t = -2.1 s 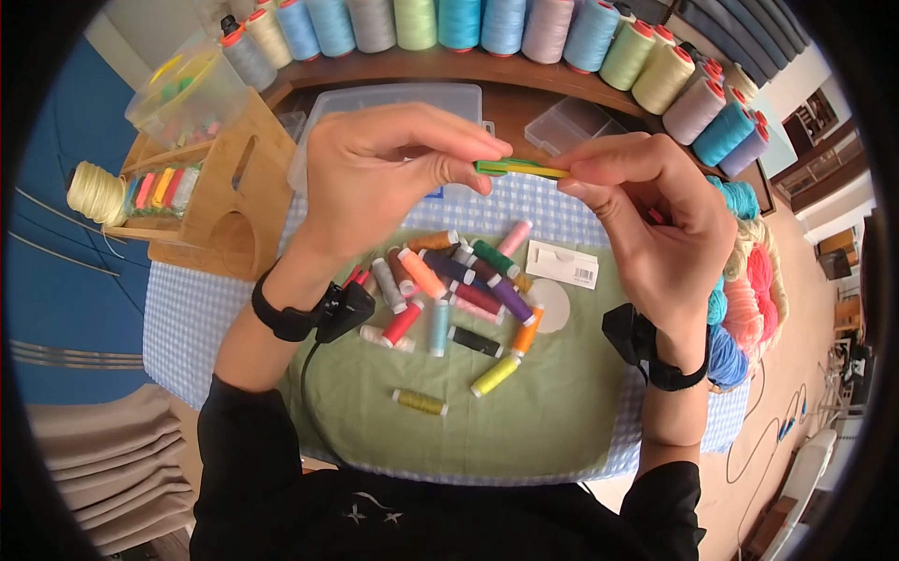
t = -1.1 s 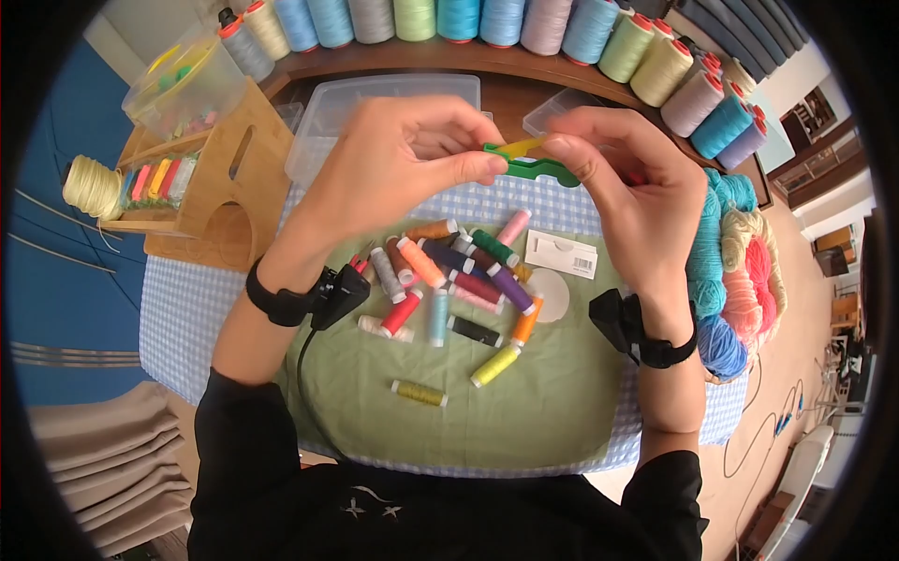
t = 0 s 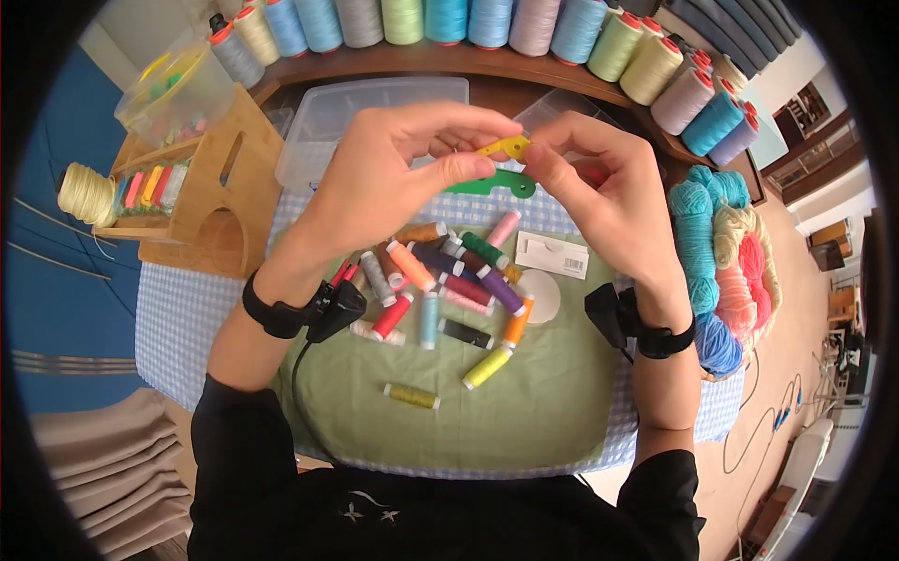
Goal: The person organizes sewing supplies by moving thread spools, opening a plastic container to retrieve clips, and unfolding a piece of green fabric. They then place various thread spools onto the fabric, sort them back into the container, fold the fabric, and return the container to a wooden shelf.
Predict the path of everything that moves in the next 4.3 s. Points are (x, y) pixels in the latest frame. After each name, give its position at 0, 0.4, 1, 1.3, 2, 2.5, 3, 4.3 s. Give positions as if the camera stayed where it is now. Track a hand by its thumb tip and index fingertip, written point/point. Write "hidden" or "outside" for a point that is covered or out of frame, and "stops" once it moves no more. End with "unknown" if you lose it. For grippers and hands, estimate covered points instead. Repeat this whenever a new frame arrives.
green and yellow plastic clip: (496, 171) (488, 150) (502, 138) (507, 141) (486, 144) (494, 157) (497, 154) (474, 136)
small red plastic clip piece: (594, 175) (603, 172) (611, 174) (616, 184) (607, 179) (605, 176) (576, 155) (534, 115)
left hand: (487, 167)/(505, 117) (482, 156)/(495, 105) (474, 157)/(487, 118) (478, 151)/(491, 122) (474, 144)/(484, 109) (482, 170)/(497, 129) (484, 165)/(485, 133) (460, 110)/(468, 111)
right hand: (532, 161)/(530, 161) (522, 154)/(534, 118) (528, 150)/(544, 123) (527, 161)/(543, 135) (522, 167)/(534, 132) (511, 172)/(535, 138) (593, 110)/(535, 112) (566, 108)/(550, 104)

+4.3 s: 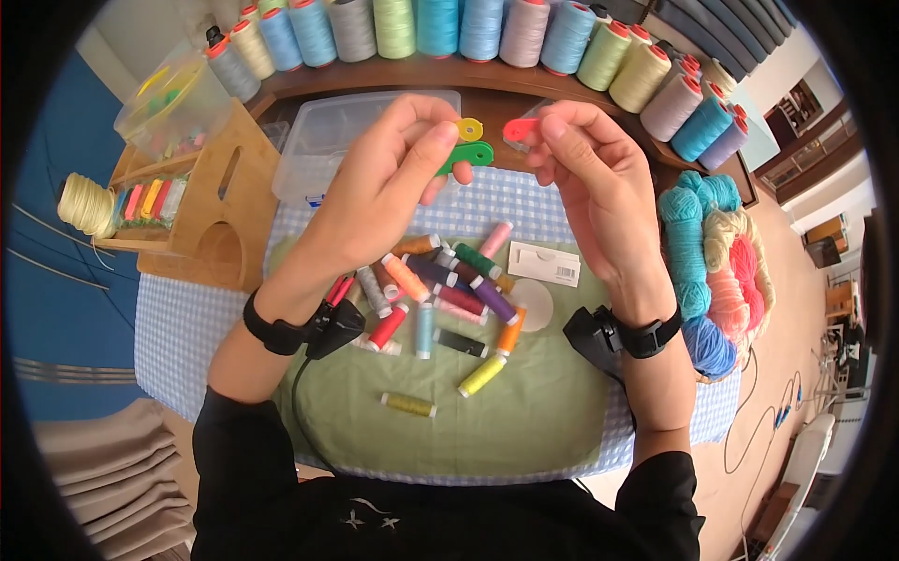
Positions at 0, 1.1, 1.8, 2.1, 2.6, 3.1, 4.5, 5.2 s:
green and yellow plastic clip: (464, 151) (473, 158) (453, 158) (455, 160) (482, 171) (479, 158) (458, 154) (461, 161)
small red plastic clip piece: (521, 130) (506, 143) (509, 151) (508, 153) (507, 150) (496, 149) (498, 151) (504, 162)
left hand: (450, 127)/(458, 127) (462, 141)/(445, 133) (469, 153)/(456, 138) (476, 157)/(482, 136) (469, 151)/(495, 150) (465, 150)/(496, 145) (475, 168)/(498, 131) (475, 166)/(499, 151)
right hand: (552, 122)/(537, 119) (520, 157)/(530, 142) (503, 167)/(519, 150) (506, 170)/(521, 154) (507, 168)/(519, 154) (510, 168)/(511, 149) (525, 159)/(520, 148) (517, 169)/(512, 149)

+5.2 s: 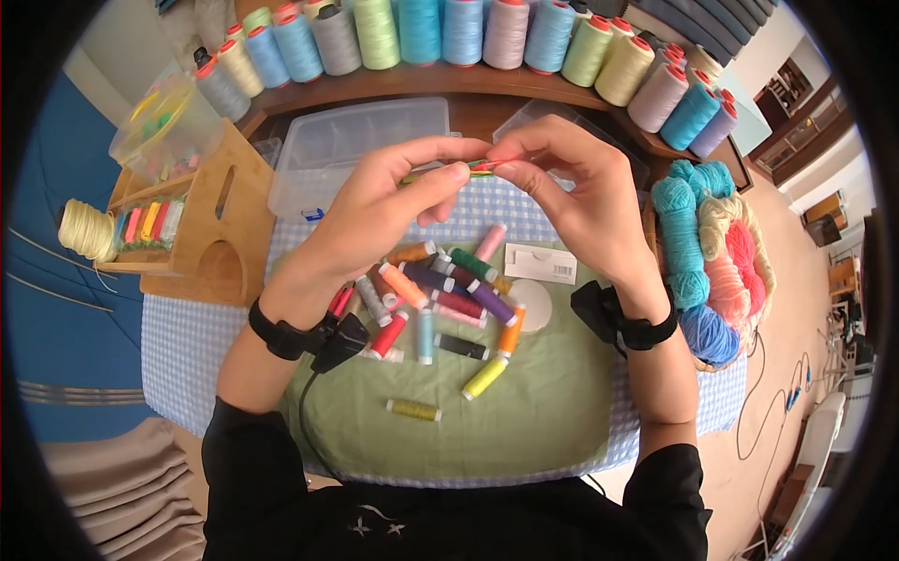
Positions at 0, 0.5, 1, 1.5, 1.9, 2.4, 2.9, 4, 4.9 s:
green and yellow plastic clip: (447, 168) (442, 161) (437, 161) (437, 159) (439, 158) (436, 165) (432, 172) (442, 173) (424, 158)
left hand: (461, 172)/(485, 155) (456, 158)/(485, 146) (456, 160)/(465, 144) (458, 158)/(464, 148) (452, 150)/(459, 140) (456, 152)/(460, 147) (458, 174)/(462, 152) (447, 183)/(457, 157) (446, 171)/(443, 140)
right hand: (502, 172)/(496, 153) (503, 170)/(504, 158) (501, 169)/(501, 150) (496, 173)/(494, 160) (494, 169)/(492, 153) (491, 175)/(493, 164) (493, 179)/(497, 165) (508, 180)/(505, 170) (487, 178)/(488, 150)

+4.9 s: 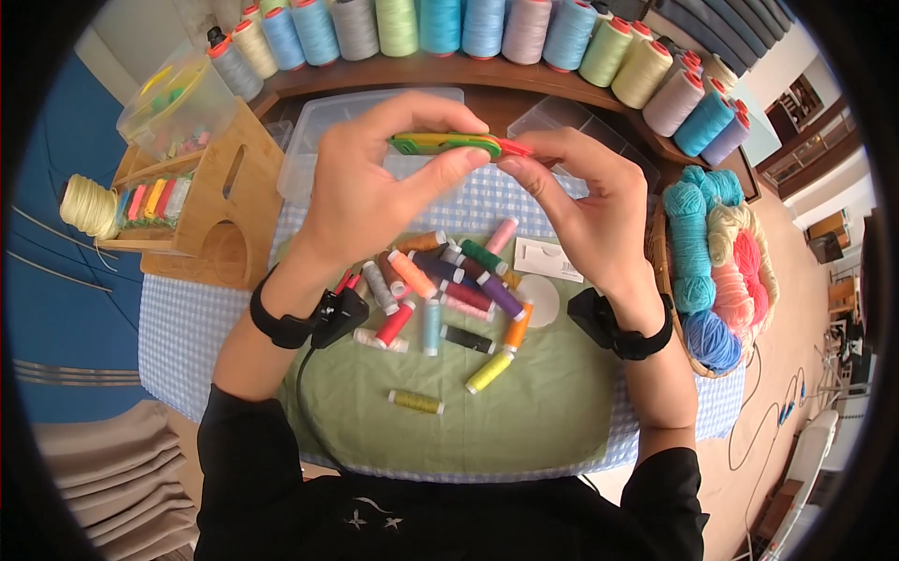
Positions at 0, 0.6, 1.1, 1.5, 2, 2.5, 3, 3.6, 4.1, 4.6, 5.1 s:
green and yellow plastic clip: (447, 144) (475, 133) (480, 158) (479, 155) (490, 163) (490, 168) (505, 169) (515, 165) (501, 187) (503, 154) (498, 139)
small red plastic clip piece: (515, 149) (499, 148) (492, 162) (491, 151) (478, 155) (479, 156) (465, 170) (472, 154) (472, 163) (488, 165) (480, 152)
left hand: (469, 159)/(468, 127) (470, 136)/(481, 117) (483, 150)/(505, 139) (471, 142)/(498, 128) (462, 148)/(484, 112) (470, 155)/(481, 115) (456, 162)/(475, 124) (453, 166)/(473, 120) (457, 149)/(464, 131) (466, 176)/(468, 140) (475, 159)/(470, 104)
right hand: (509, 168)/(512, 141) (507, 174)/(508, 168) (504, 172)/(505, 165) (487, 180)/(479, 156) (496, 172)/(491, 149) (494, 175)/(485, 158) (517, 151)/(493, 153) (533, 145)/(503, 146) (519, 161)/(493, 159) (529, 146)/(516, 134) (509, 170)/(515, 132)

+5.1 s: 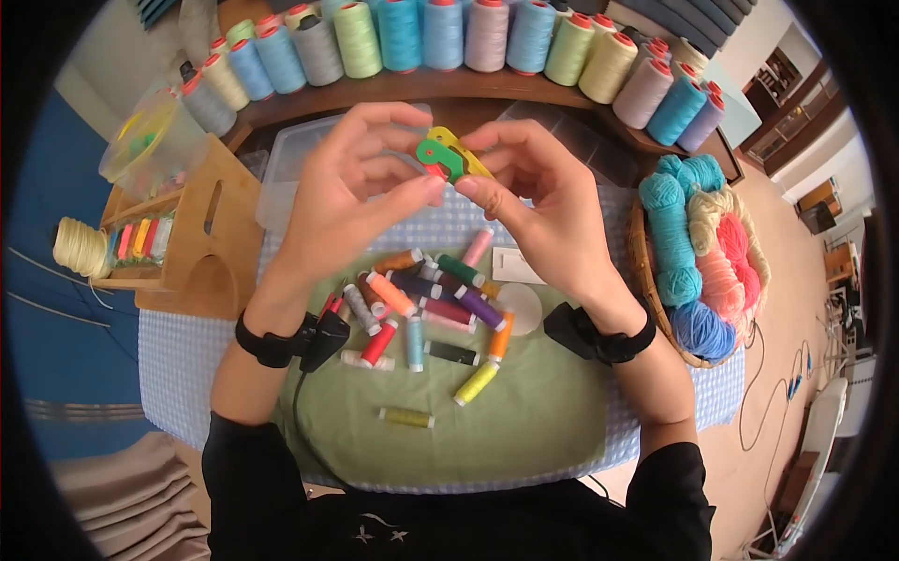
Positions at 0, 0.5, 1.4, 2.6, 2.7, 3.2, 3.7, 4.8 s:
green and yellow plastic clip: (452, 156) (457, 158) (448, 167) (479, 188) (462, 191) (463, 167) (452, 171) (474, 140)
small red plastic clip piece: (435, 171) (425, 168) (426, 166) (439, 207) (434, 199) (413, 164) (432, 190) (460, 154)
left hand: (430, 179)/(422, 123) (417, 173)/(419, 128) (413, 185)/(406, 143) (409, 228)/(425, 213) (408, 211)/(415, 191) (413, 198)/(408, 127) (436, 213)/(434, 134) (403, 176)/(437, 166)
right hand: (466, 185)/(469, 146) (465, 186)/(474, 138) (486, 190)/(471, 162) (483, 214)/(488, 189) (471, 210)/(480, 180) (467, 195)/(476, 165) (462, 201)/(460, 167) (479, 172)/(489, 129)

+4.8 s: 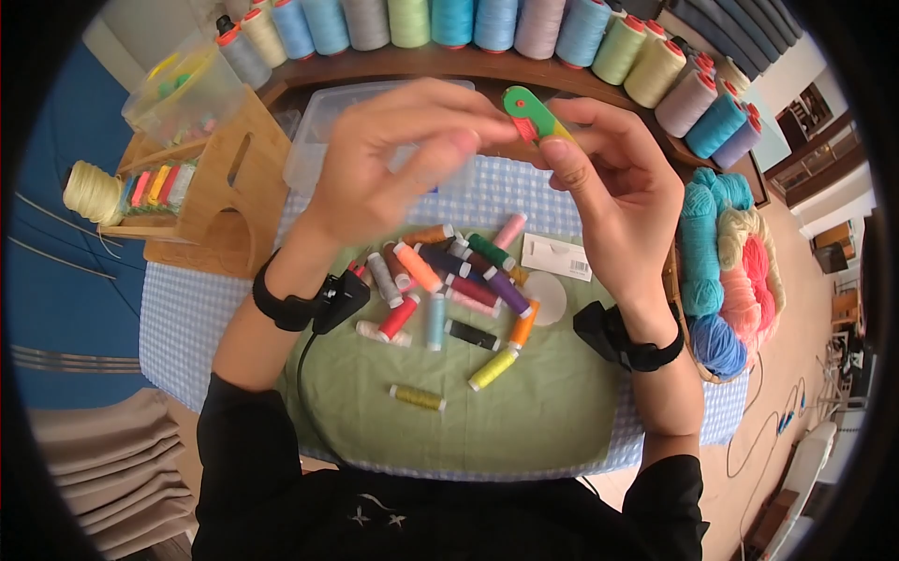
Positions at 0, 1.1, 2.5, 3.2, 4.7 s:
green and yellow plastic clip: (538, 118) (521, 160) (503, 138) (457, 126) (422, 186)
small red plastic clip piece: (524, 129) (505, 168) (482, 140) hidden hidden
left hand: (465, 140)/(497, 138) (478, 178)/(496, 150) (462, 149)/(475, 111) (426, 127)/(429, 103) (396, 204)/(403, 175)
right hand: (540, 150)/(553, 110) (540, 149)/(515, 142) (512, 175)/(525, 126) (524, 167)/(532, 123) (547, 166)/(543, 147)

